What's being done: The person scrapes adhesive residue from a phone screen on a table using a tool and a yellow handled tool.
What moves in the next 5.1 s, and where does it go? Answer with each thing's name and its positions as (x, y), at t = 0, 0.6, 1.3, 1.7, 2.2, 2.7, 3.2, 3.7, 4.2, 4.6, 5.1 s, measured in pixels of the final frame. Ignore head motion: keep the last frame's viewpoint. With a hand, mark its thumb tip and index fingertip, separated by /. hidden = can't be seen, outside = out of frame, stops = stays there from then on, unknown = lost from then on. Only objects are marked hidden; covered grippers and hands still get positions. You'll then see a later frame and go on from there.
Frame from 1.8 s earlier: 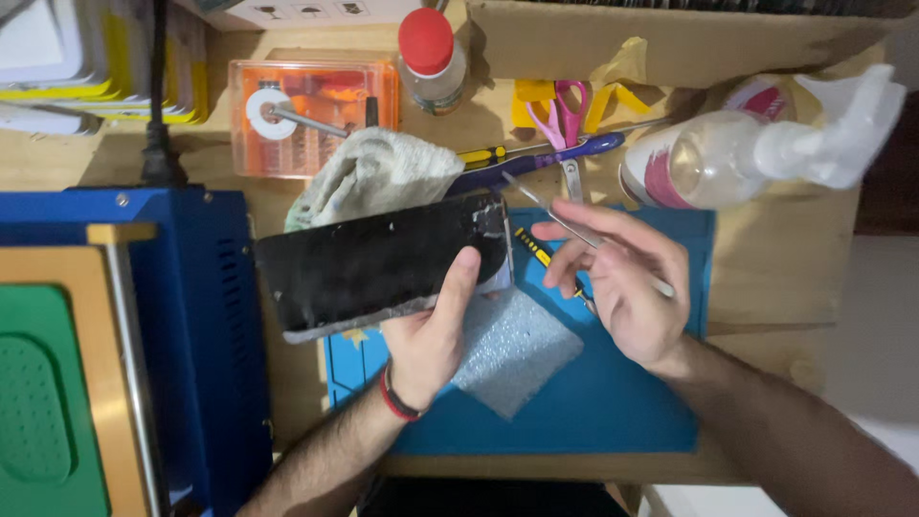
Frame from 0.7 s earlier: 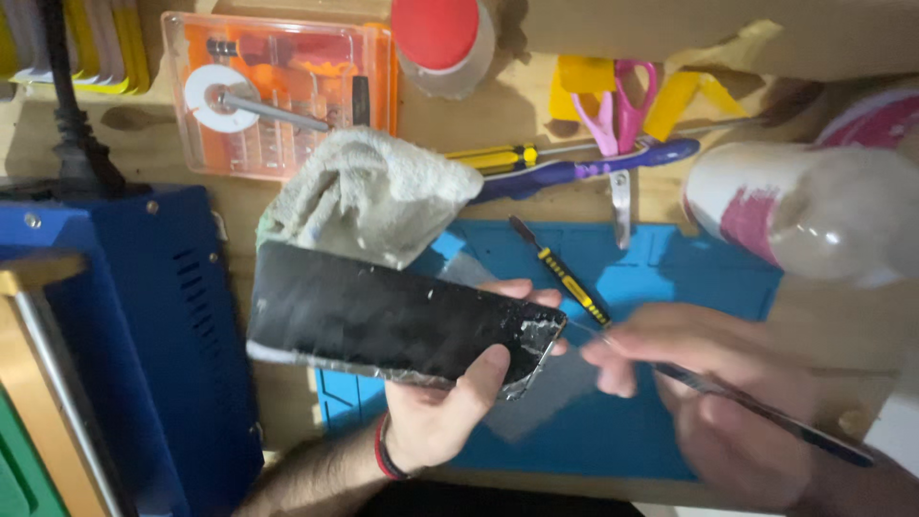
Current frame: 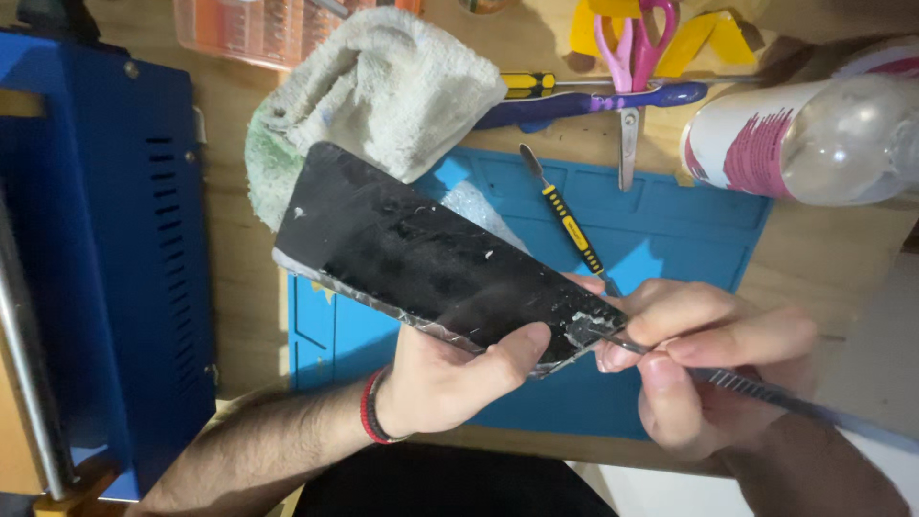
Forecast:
cracked black phone screen: (438, 266) (443, 262) (443, 259) (444, 256) (443, 253) (443, 250) (452, 248) (444, 252) stops
metal scalpel: (761, 391) (757, 400) (754, 399) (760, 380) (757, 368) (758, 370) (759, 380) (750, 387) (748, 387) (744, 382) (740, 381)
left hand: (541, 327)/(587, 299) (540, 327)/(588, 302) (538, 322)/(582, 296) (538, 314)/(585, 302) (539, 309)/(579, 275) (538, 306)/(573, 266) (541, 310)/(570, 272) (539, 310)/(578, 271) (537, 311)/(575, 272) stops
right hand: (657, 348)/(703, 351) (652, 353)/(670, 353) (641, 352)/(649, 359) (648, 331)/(686, 330) (640, 317)/(669, 331) (644, 323)/(652, 331) (646, 330)/(649, 340) (627, 338)/(640, 345) (622, 335)/(635, 344) stops

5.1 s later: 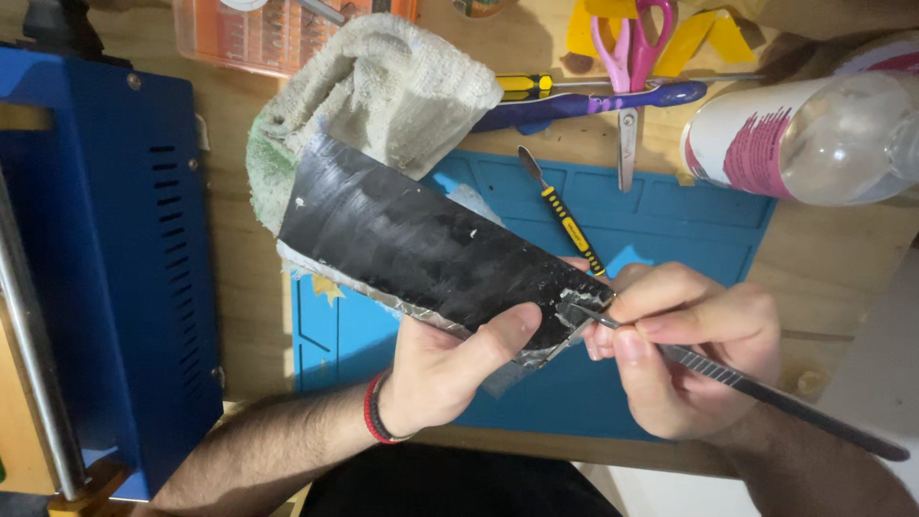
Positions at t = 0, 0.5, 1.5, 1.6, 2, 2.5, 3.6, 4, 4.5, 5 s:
cracked black phone screen: (435, 256) (429, 249) (427, 249) (426, 249) (426, 252) (426, 252) (436, 279) (443, 277) stops
metal scalpel: (738, 381) (733, 380) (726, 378) (726, 378) (725, 381) (717, 383) (723, 346) (722, 318) (711, 377) (696, 380)
left hand: (527, 311)/(568, 273) (527, 306)/(568, 272) (526, 305)/(565, 269) (525, 305)/(565, 270) (527, 306)/(567, 271) (528, 303)/(566, 267) (528, 305)/(582, 255) (536, 311)/(588, 258) (527, 302)/(574, 261) (530, 301)/(582, 256)
right hand: (620, 332)/(634, 344) (611, 333)/(619, 344) (611, 331)/(627, 334) (611, 330)/(637, 334) (617, 332)/(619, 341) (602, 335)/(608, 345) (642, 326)/(660, 319) (653, 317)/(654, 303) (623, 331)/(640, 329) (615, 329)/(621, 327)

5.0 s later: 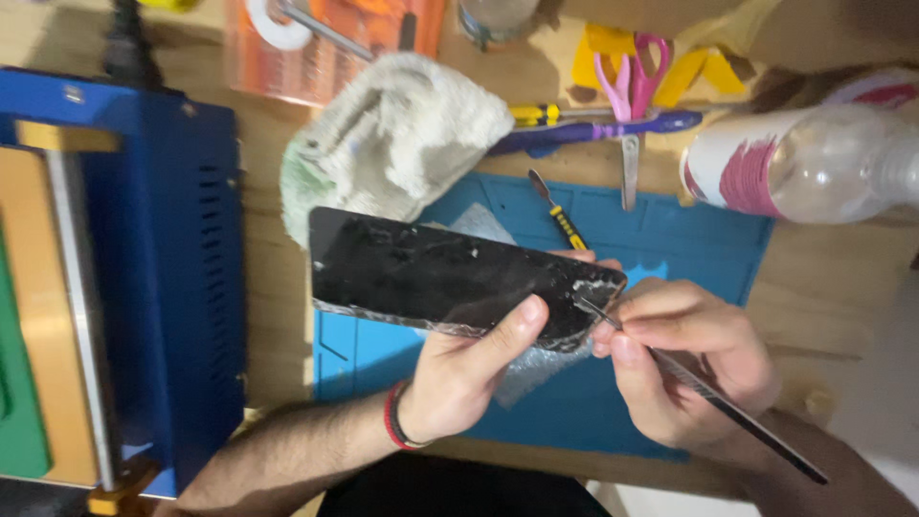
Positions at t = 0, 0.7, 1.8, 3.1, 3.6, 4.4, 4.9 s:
cracked black phone screen: (462, 280) (455, 279) (453, 285) (449, 283) stops
metal scalpel: (698, 386) (688, 369) (697, 376) (686, 377) (684, 374) (685, 375) (708, 362)
left hand: (540, 307)/(588, 268) (553, 307)/(570, 254) (555, 307)/(582, 298) (551, 303)/(576, 293) (552, 301)/(578, 294) (550, 300)/(572, 287) (548, 303)/(562, 281)
right hand: (621, 338)/(626, 336) (618, 313)/(633, 310) (621, 315)/(637, 315) (605, 317)/(627, 321) (607, 316)/(629, 316) (606, 317)/(623, 314) (614, 314)/(626, 314)

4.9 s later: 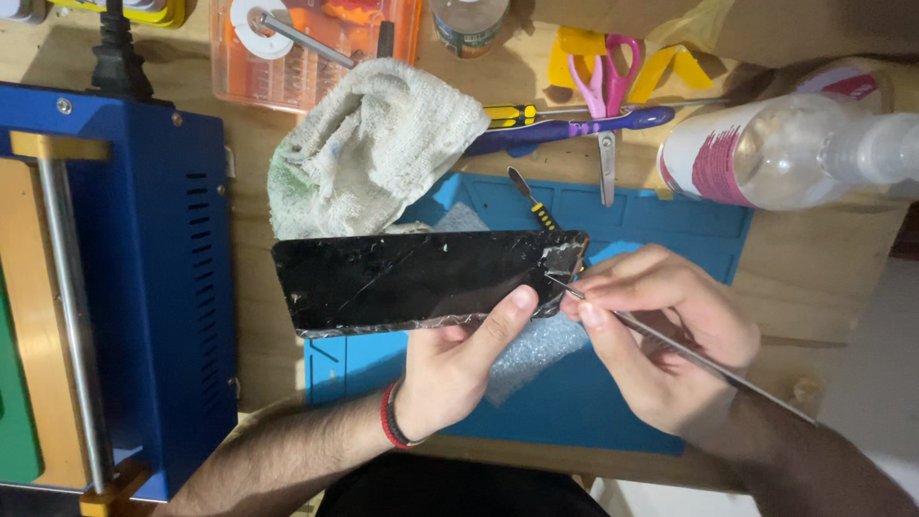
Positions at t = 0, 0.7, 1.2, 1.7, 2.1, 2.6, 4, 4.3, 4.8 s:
metal scalpel: (681, 349) (681, 349) (665, 344) (673, 326) (670, 311) (673, 318) (674, 318) (675, 320) (675, 311)

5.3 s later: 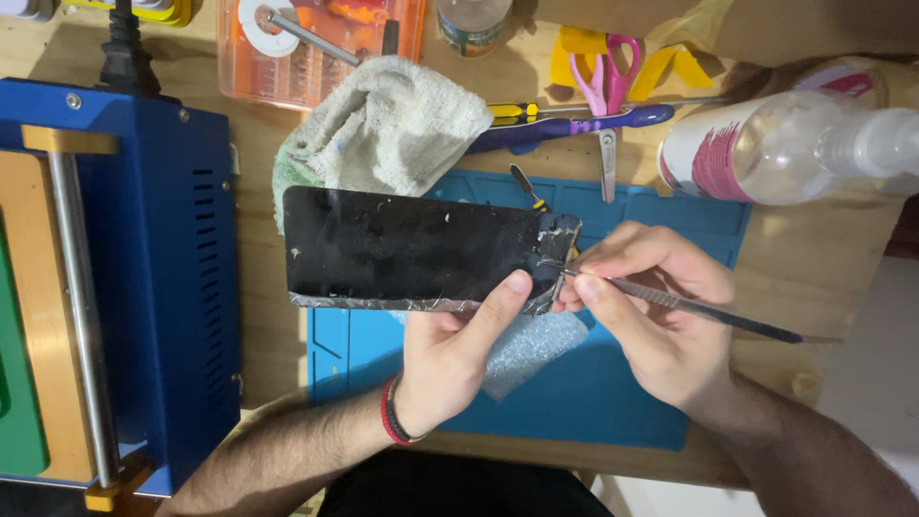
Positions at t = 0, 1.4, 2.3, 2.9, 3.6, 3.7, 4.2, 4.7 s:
cracked black phone screen: (427, 253) (425, 231) (434, 262) (467, 356) (436, 236) (438, 236) (435, 235) (400, 227)
metal scalpel: (672, 302) (667, 295) (643, 329) (651, 335) (702, 369) (686, 364) (679, 325) (742, 287)
left hand: (529, 281)/(559, 288) (523, 279)/(542, 316) (530, 318)/(553, 281) (568, 359)/(576, 289) (539, 308)/(568, 304) (537, 310)/(569, 298) (531, 300)/(545, 273) (503, 279)/(542, 270)
right hand: (583, 285)/(595, 281) (570, 297)/(580, 291) (563, 296)/(576, 286) (571, 289)/(587, 289) (694, 381)/(636, 346) (654, 368)/(615, 331) (661, 350)/(626, 331) (626, 308)/(703, 289)

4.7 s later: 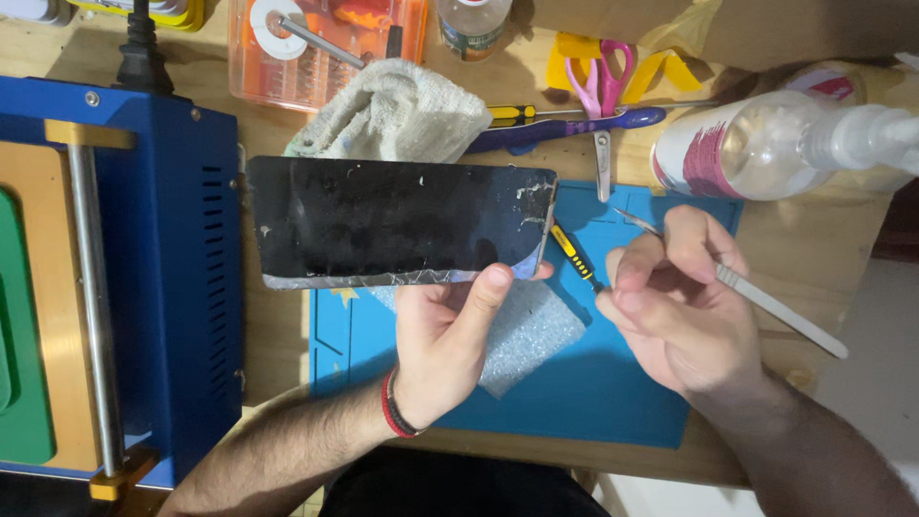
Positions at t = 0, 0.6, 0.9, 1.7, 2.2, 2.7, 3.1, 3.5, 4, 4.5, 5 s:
cracked black phone screen: (402, 223) (356, 233) (415, 248) (435, 210) (422, 220) (429, 227) (404, 205) (378, 194) (316, 233) (401, 241) (444, 373)
metal scalpel: (729, 279) (693, 305) (685, 301) (653, 342) (624, 385) (633, 379) (659, 346) (604, 277) hidden hidden hidden
yellow and black pry tool: (567, 248) (567, 248) (567, 248) (567, 248) (567, 248) (567, 248) (567, 248) (567, 248) (567, 248) (567, 298) (756, 467)
left hand: (501, 272)/(539, 265) (473, 261)/(482, 242) (516, 285)/(519, 261) (542, 291)/(541, 270) (542, 295)/(542, 274) (549, 300)/(556, 295) (503, 270)/(519, 248) (449, 241)/(484, 210) (437, 251)/(483, 254) (427, 284)/(452, 257) (537, 478)/(531, 485)
right hand: (619, 301)/(692, 282) (686, 263)/(624, 253) (617, 250)/(615, 225) (576, 301)/(601, 302) (559, 320)/(577, 324) (568, 305)/(591, 312) (592, 283)/(625, 287) (570, 228)/(572, 205) (552, 264)/(578, 254) (573, 272)/(576, 264) (583, 309)/(610, 298)

